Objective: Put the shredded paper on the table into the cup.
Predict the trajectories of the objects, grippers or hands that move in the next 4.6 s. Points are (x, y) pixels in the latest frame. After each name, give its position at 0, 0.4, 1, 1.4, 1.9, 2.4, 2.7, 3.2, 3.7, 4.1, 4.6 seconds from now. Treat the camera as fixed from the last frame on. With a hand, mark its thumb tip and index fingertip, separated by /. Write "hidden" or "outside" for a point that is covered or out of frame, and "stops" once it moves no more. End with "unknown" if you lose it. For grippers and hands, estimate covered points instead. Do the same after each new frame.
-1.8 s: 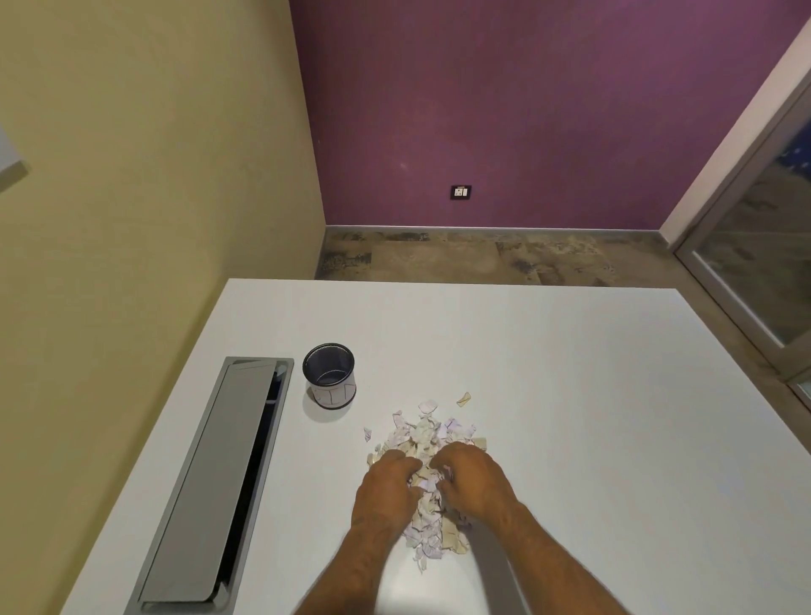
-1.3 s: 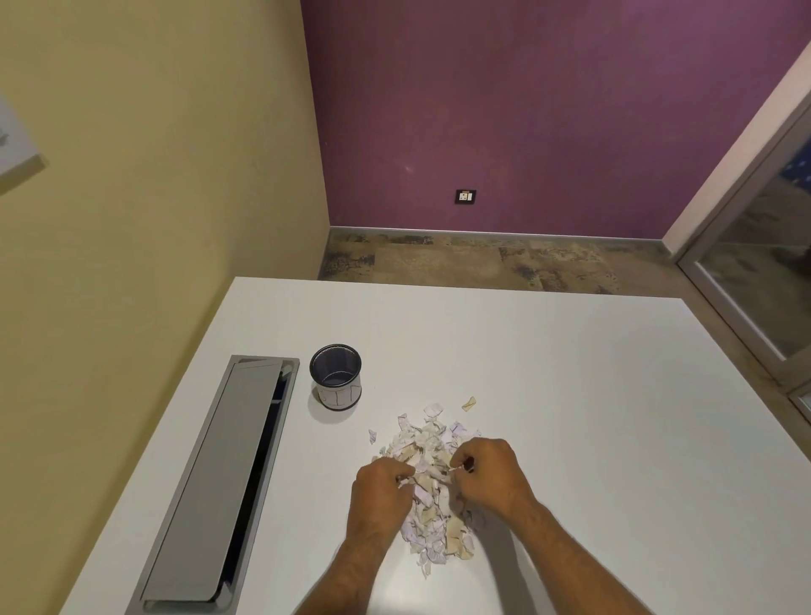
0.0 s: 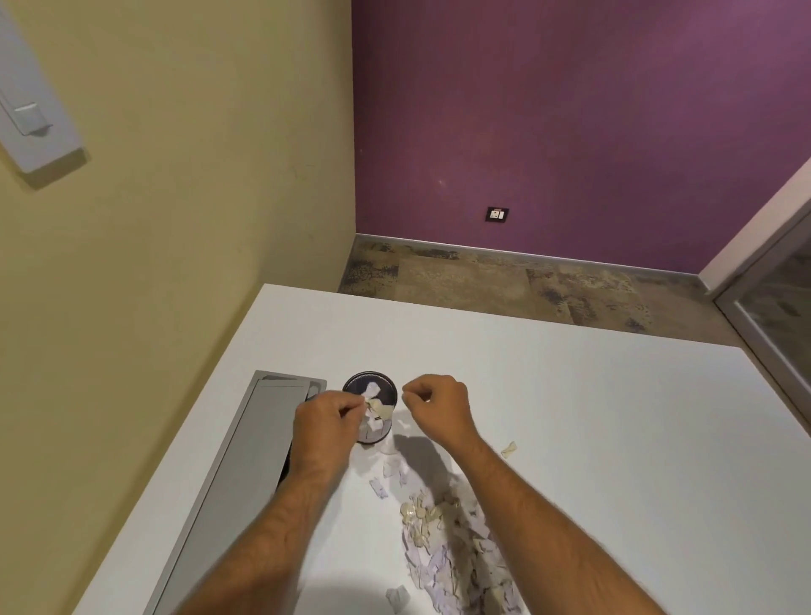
bunch of paper scraps: hidden hidden hidden (456, 488) (433, 425) (365, 402) hidden hidden hidden hidden hidden
bunch of paper scraps: hidden hidden hidden (439, 517) (423, 500) (389, 451) (378, 402) hidden hidden hidden hidden
bunch of paper scraps: hidden hidden hidden hidden hidden hidden hidden hidden hidden (457, 499) (410, 406)
bunch of paper scraps: hidden hidden hidden hidden hidden hidden hidden hidden hidden (428, 512) (398, 498)
left hand: (362, 408)/(364, 401) (369, 394)/(379, 383) (463, 558)/(444, 497) (447, 525)/(441, 510) (419, 505)/(421, 490) (393, 457)/(397, 437) (372, 400)/(378, 391) (414, 437)/(415, 415) (464, 554)/(449, 508) (433, 526)/(431, 500) (394, 502)/(399, 480)
right hand: (409, 397)/(403, 397) (453, 459)/(446, 447) (463, 516)/(441, 490) (471, 498)/(451, 490) (431, 418)/(422, 418) (372, 394)/(369, 377) (409, 391)/(404, 386) (458, 488)/(445, 472) (467, 535)/(453, 509) (467, 514)/(459, 505) (408, 401)/(413, 403)

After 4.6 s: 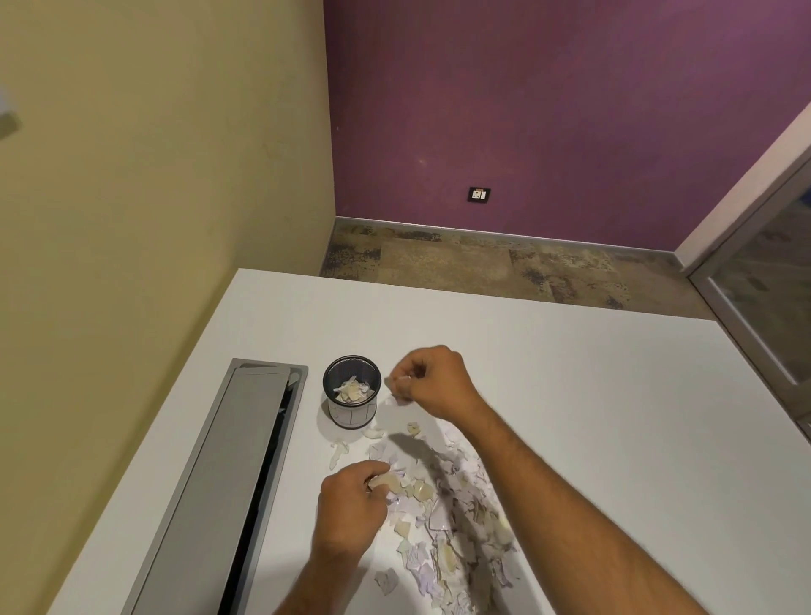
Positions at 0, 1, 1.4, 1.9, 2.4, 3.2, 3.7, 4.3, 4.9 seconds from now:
bunch of paper scraps: (385, 482) (358, 382) (354, 383) (354, 383) (354, 383) hidden hidden hidden hidden
bunch of paper scraps: hidden hidden hidden hidden (381, 483) (361, 383) hidden hidden hidden
left hand: (381, 485)/(385, 464) (354, 381)/(352, 359) (378, 489)/(387, 439) (376, 470)/(381, 462) (377, 485)/(382, 484) (360, 382)/(362, 378) (339, 432)/(325, 415) (401, 474)/(398, 459) (393, 493)/(396, 481)
right hand: (392, 384)/(397, 386) (427, 433)/(417, 417) (427, 475)/(407, 449) (422, 467)/(410, 463) (395, 399)/(391, 397) (414, 391)/(403, 383) (427, 466)/(434, 424) (414, 470)/(411, 458) (419, 451)/(406, 449)

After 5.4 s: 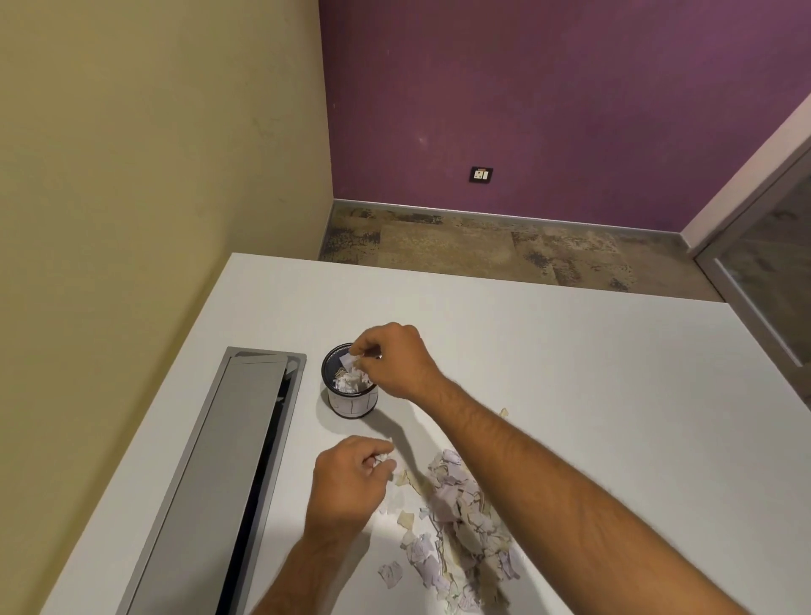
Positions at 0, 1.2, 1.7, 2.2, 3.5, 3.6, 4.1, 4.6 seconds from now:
left hand: (390, 460)/(391, 443) (401, 469)/(409, 442) (390, 493)/(404, 481) (390, 502)/(397, 491) (371, 385)/(378, 357) (388, 404)/(397, 376) (438, 518)/(432, 491) (411, 507)/(416, 497)
right hand: (364, 362)/(353, 353) (441, 468)/(434, 447) (430, 460)/(440, 464) (418, 390)/(410, 385) (454, 453)/(445, 433) (454, 472)/(443, 452) (447, 482)/(437, 474) (454, 446)/(437, 445)

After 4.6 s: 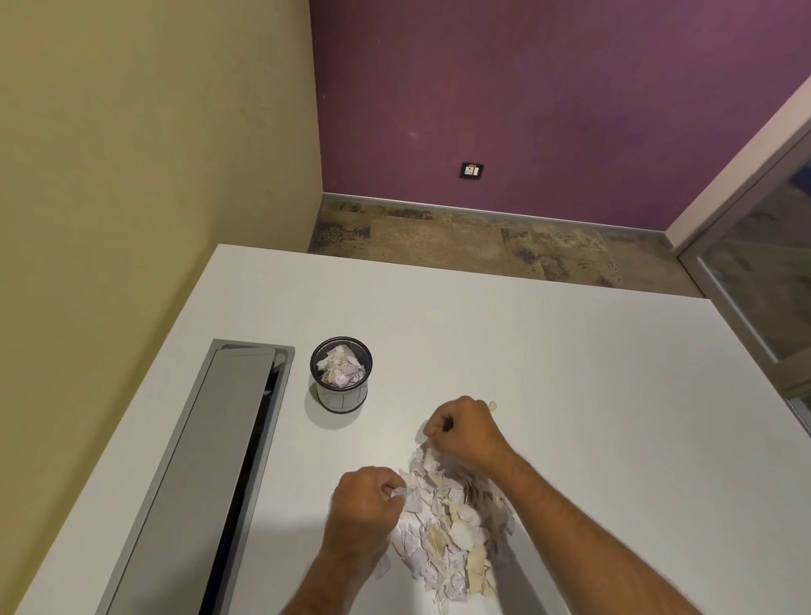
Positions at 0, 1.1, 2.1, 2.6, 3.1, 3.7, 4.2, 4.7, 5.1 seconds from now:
bunch of paper scraps: (402, 492) (347, 358) (339, 358) (339, 358) hidden hidden hidden hidden hidden
bunch of paper scraps: hidden hidden hidden (415, 438) (363, 359) hidden hidden hidden hidden
bunch of paper scraps: hidden hidden hidden (401, 483) (387, 501) (355, 370) (354, 364) hidden hidden
left hand: (400, 498)/(405, 488) (341, 353)/(342, 345) (417, 507)/(400, 470) (392, 491)/(398, 486) (376, 512)/(386, 504) (349, 383)/(353, 366) (362, 368)/(359, 335) (426, 487)/(419, 443) (392, 475)/(401, 474)
right hand: (443, 437)/(426, 437) (419, 389)/(406, 383) (426, 476)/(407, 457) (430, 440)/(418, 433) (372, 358)/(362, 351) (398, 371)/(386, 357) (447, 429)/(438, 419) (454, 463)/(453, 443) (448, 464)/(437, 462)

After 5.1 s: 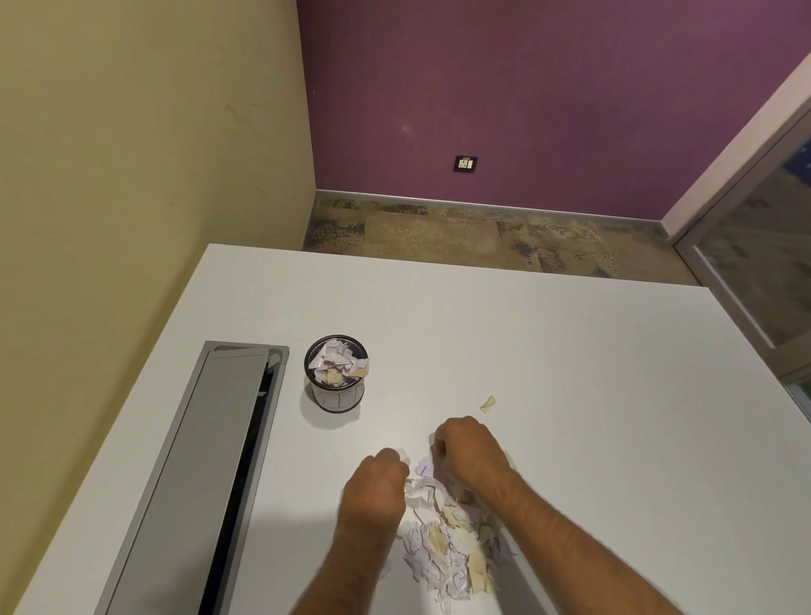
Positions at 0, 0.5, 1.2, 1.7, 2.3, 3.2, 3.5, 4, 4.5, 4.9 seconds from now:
bunch of paper scraps: (404, 462) (386, 476) (344, 372) (358, 365) hidden hidden hidden hidden hidden hidden
bunch of paper scraps: hidden hidden hidden hidden hidden (406, 427) (396, 405) (392, 399) (370, 363) (358, 357)
bunch of paper scraps: hidden hidden hidden hidden hidden (406, 514) (379, 435) (352, 363) hidden hidden
left hand: (391, 475)/(400, 473) (382, 485)/(392, 476) (330, 374)/(337, 360) (353, 358)/(354, 348) (394, 575)/(393, 481) (392, 515)/(405, 505) (376, 442)/(380, 424) (334, 365)/(344, 360) (341, 369)/(346, 359) (335, 360)/(346, 359)
right hand: (448, 461)/(437, 459) (396, 394)/(398, 382) (383, 344)/(369, 335) (435, 419)/(429, 414) (439, 491)/(413, 471) (416, 414)/(410, 405) (405, 396)/(405, 385) (404, 381)/(405, 373) (381, 346)/(380, 336) (369, 339)/(369, 327)

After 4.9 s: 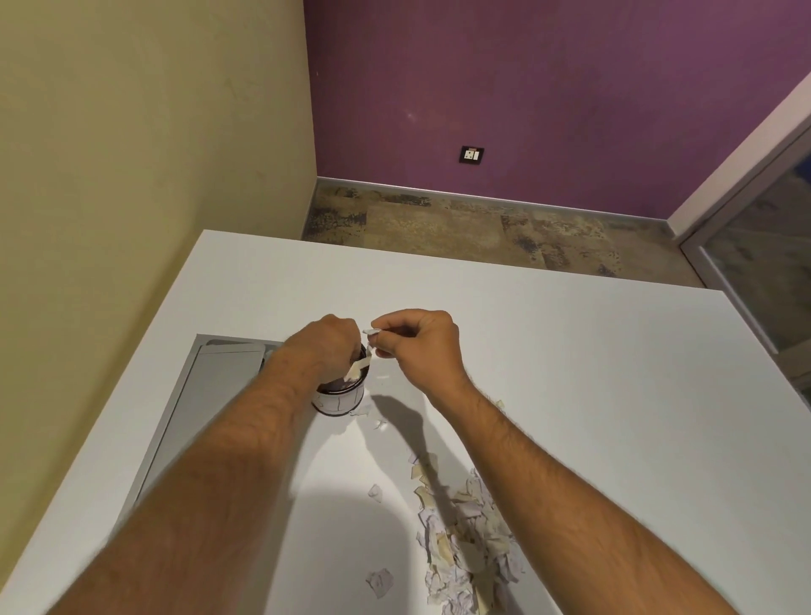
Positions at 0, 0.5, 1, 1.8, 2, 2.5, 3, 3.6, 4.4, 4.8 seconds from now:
bunch of paper scraps: (362, 359) (338, 355) hidden hidden hidden hidden hidden hidden hidden hidden
bunch of paper scraps: hidden hidden hidden (390, 471) (380, 478) (344, 414) (345, 361) hidden hidden hidden
bunch of paper scraps: hidden hidden hidden hidden hidden hidden hidden hidden (406, 422) (346, 352)
bunch of paper scraps: hidden hidden hidden hidden hidden hidden hidden hidden (403, 516) (348, 426)
left hand: (336, 359)/(348, 359) (350, 402)/(348, 401) (380, 479)/(395, 420) (369, 451)/(382, 499) (367, 488)/(370, 512) (341, 423)/(351, 417) (329, 362)/(337, 349) (450, 583)/(454, 523) (399, 519)/(396, 514) (346, 435)/(342, 425)
right hand: (374, 339)/(375, 327) (346, 363)/(341, 349) (433, 506)/(408, 445) (441, 494)/(439, 510) (400, 439)/(398, 431) (333, 357)/(329, 340) (418, 382)/(405, 370) (471, 506)/(449, 484) (415, 422)/(411, 407) (356, 346)/(349, 334)

